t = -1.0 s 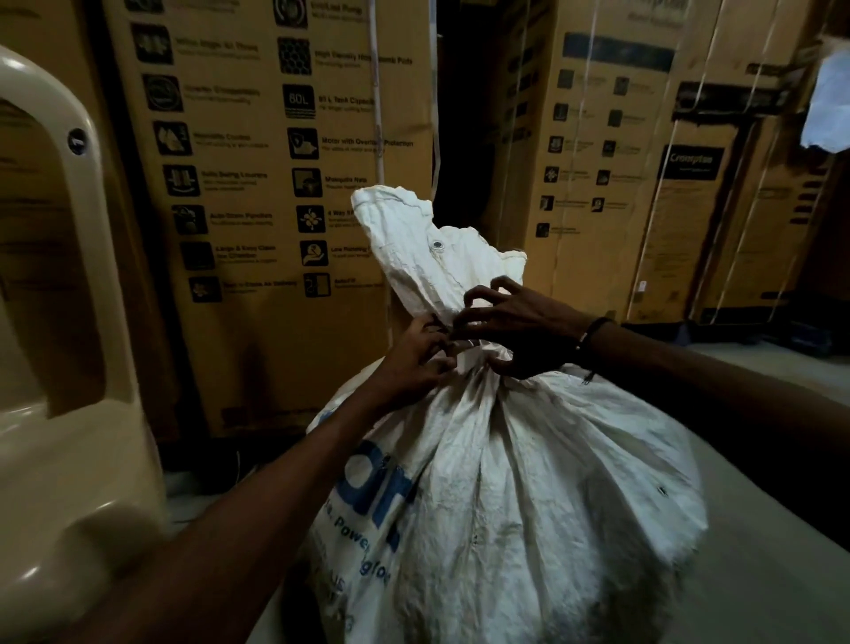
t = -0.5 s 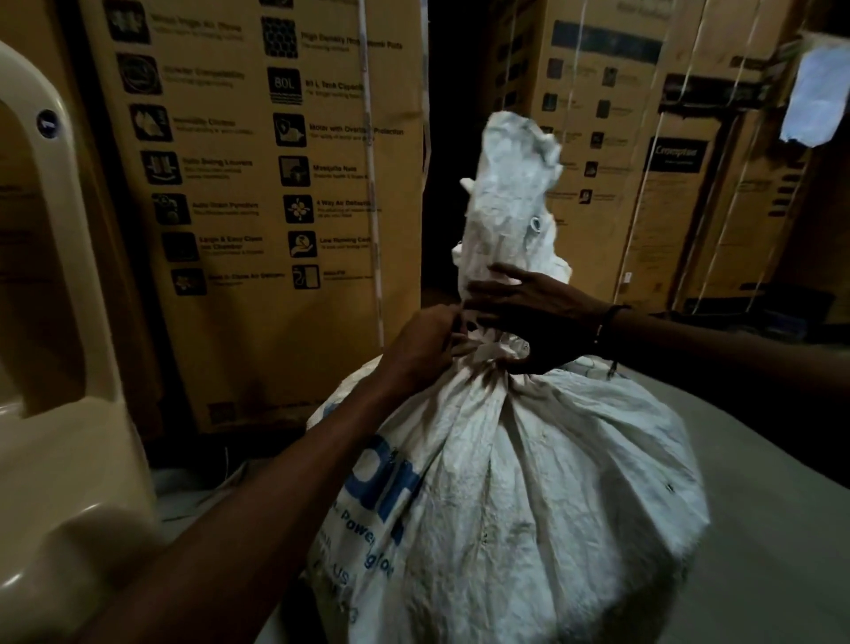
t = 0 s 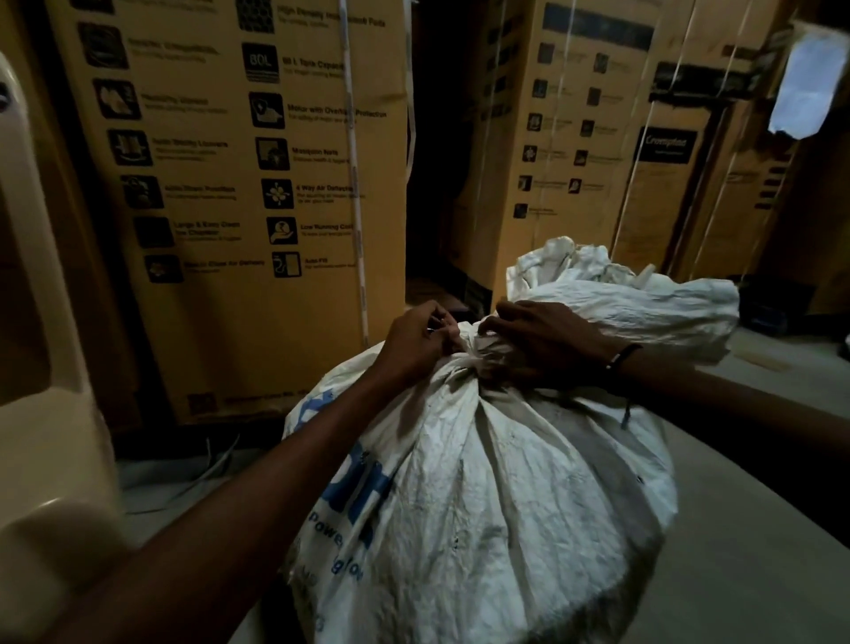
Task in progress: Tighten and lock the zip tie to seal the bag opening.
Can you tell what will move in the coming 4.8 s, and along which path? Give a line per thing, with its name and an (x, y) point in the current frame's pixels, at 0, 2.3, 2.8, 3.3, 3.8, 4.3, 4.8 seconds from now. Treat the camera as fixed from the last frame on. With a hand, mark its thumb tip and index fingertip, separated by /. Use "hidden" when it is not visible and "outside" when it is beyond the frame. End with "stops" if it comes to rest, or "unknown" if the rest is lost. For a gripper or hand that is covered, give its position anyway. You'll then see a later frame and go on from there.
thin zip tie: (467, 351) (471, 369) (464, 369) (470, 370) (470, 366) (469, 368) (478, 359)
left hand: (451, 331)/(452, 332) (454, 357)/(465, 359) (446, 351)/(452, 354) (458, 369)/(454, 351) (457, 368)/(454, 347) (452, 369)/(450, 348) (486, 343)/(461, 349)
right hand: (483, 369)/(482, 325) (481, 354)/(476, 351) (469, 349)/(488, 343) (493, 348)/(502, 349) (479, 350)/(471, 339) (476, 356)/(477, 348) (487, 347)/(487, 323)

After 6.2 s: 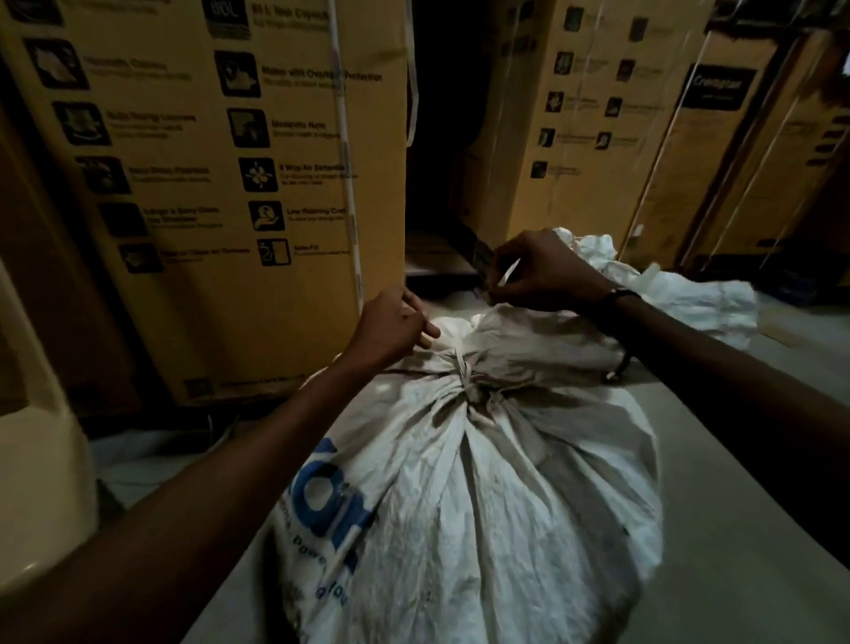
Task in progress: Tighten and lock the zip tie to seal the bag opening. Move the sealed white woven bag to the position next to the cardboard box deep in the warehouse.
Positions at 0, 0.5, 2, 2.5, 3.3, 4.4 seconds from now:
white woven bag with blue print: (467, 465) (499, 340) (535, 251) (529, 160) (471, 244) (466, 324)
thin zip tie: (462, 365) (471, 274) hidden hidden hidden hidden
left hand: (418, 313)/(421, 314) (405, 255)/(409, 246) (526, 179)/(530, 165) (538, 106)/(527, 110) (420, 215)/(397, 189) (460, 315)/(455, 340)
right hand: (494, 296)/(501, 289) (545, 243)/(554, 228) (637, 267)/(641, 273) (535, 177)/(507, 181) (499, 246)/(505, 244) (492, 320)/(498, 342)

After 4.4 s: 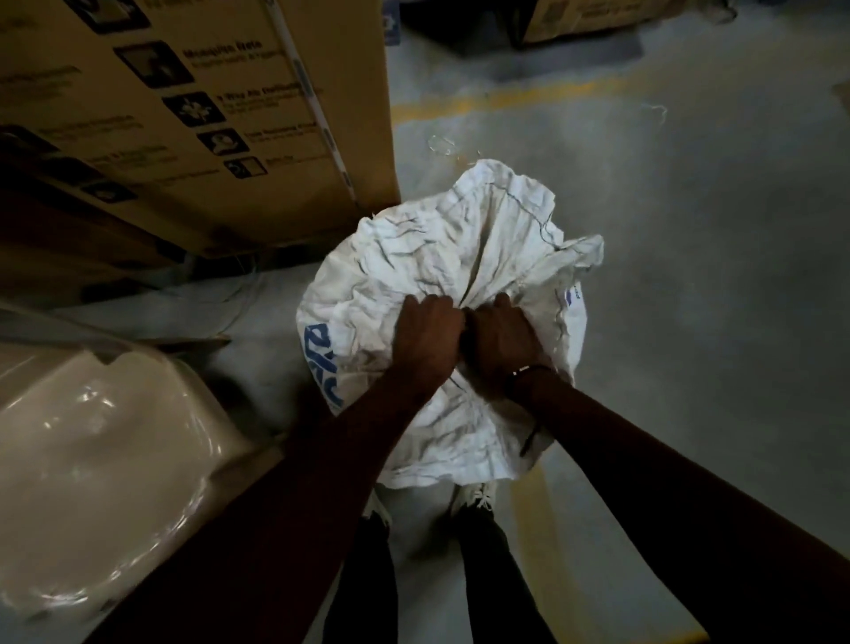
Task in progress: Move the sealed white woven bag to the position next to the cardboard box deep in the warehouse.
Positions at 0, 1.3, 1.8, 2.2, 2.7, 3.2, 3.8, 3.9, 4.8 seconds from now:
left hand: (439, 341)/(435, 349) (397, 396)/(339, 305) (409, 442)/(323, 352) (396, 287)/(338, 285) (401, 278)/(349, 248) (419, 263)/(364, 233) (429, 252)/(418, 238) (429, 237)/(420, 232) (439, 247)/(437, 246)
right hand: (465, 334)/(470, 337) (565, 333)/(577, 310) (514, 362)/(592, 295) (467, 310)/(533, 229) (453, 255)/(484, 221) (439, 265)/(452, 240) (421, 238)/(440, 234) (422, 238)/(435, 247) (447, 255)/(447, 249)

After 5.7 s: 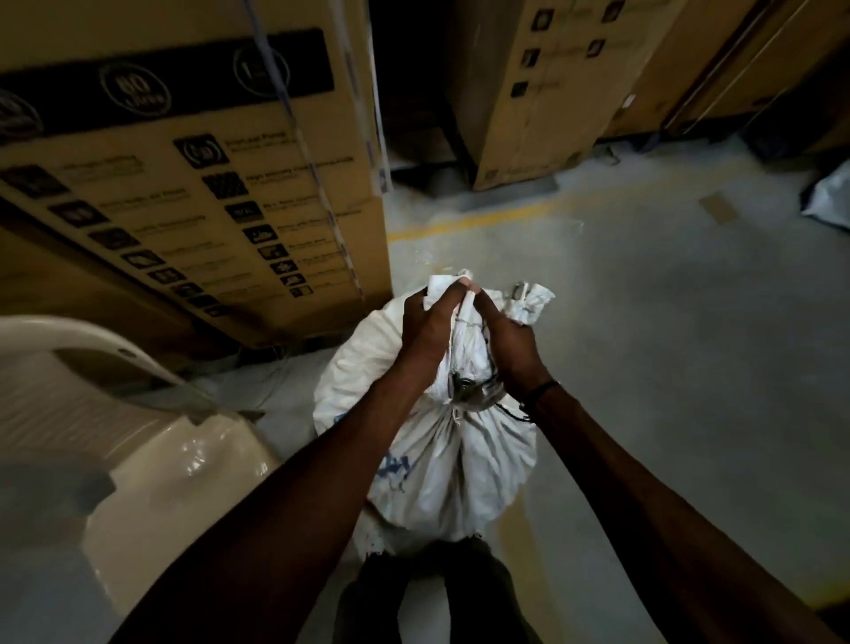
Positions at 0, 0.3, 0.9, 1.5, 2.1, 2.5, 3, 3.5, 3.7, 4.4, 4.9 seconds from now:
white woven bag with blue print: (432, 409) (444, 446) (689, 443) outside outside outside outside outside outside outside outside
left hand: (467, 288)/(468, 299) (515, 216)/(503, 238) unknown
right hand: (470, 291)/(474, 312) (510, 237)/(523, 269) unknown

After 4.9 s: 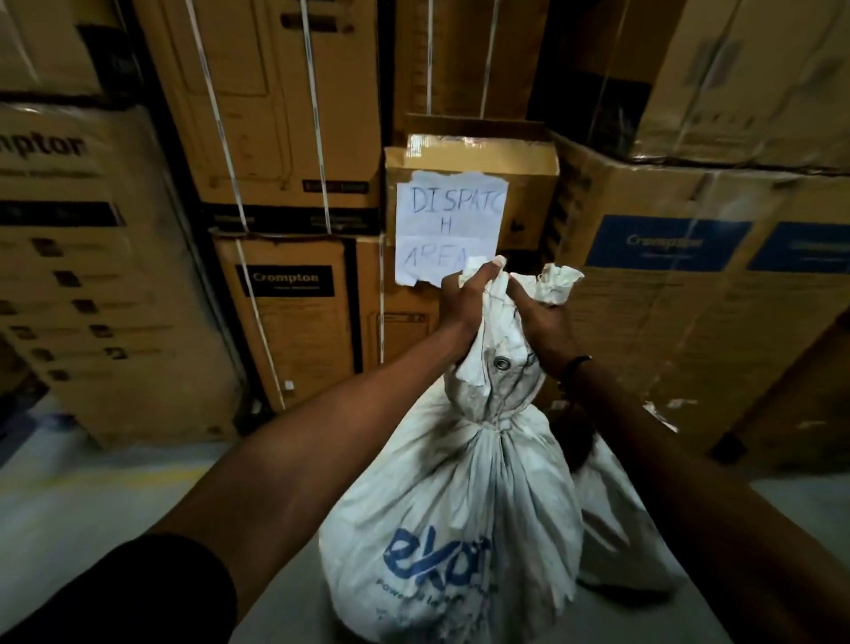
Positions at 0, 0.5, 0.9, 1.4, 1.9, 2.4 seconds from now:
white woven bag with blue print: (458, 498) (440, 423) (452, 397) (433, 395) (419, 409) (418, 438)
thin zip tie: (491, 424) (461, 388) hidden hidden hidden hidden
left hand: (501, 266)/(502, 283) (450, 284)/(449, 296) (439, 303)/(439, 316) (431, 333)/(430, 344) (418, 365)/(420, 370) (417, 398)/(414, 406)
right hand: (504, 278)/(502, 279) (450, 298)/(456, 304) (442, 308)/(451, 320) (437, 340)/(442, 346) (423, 367)/(429, 377) (421, 403)/(424, 413)

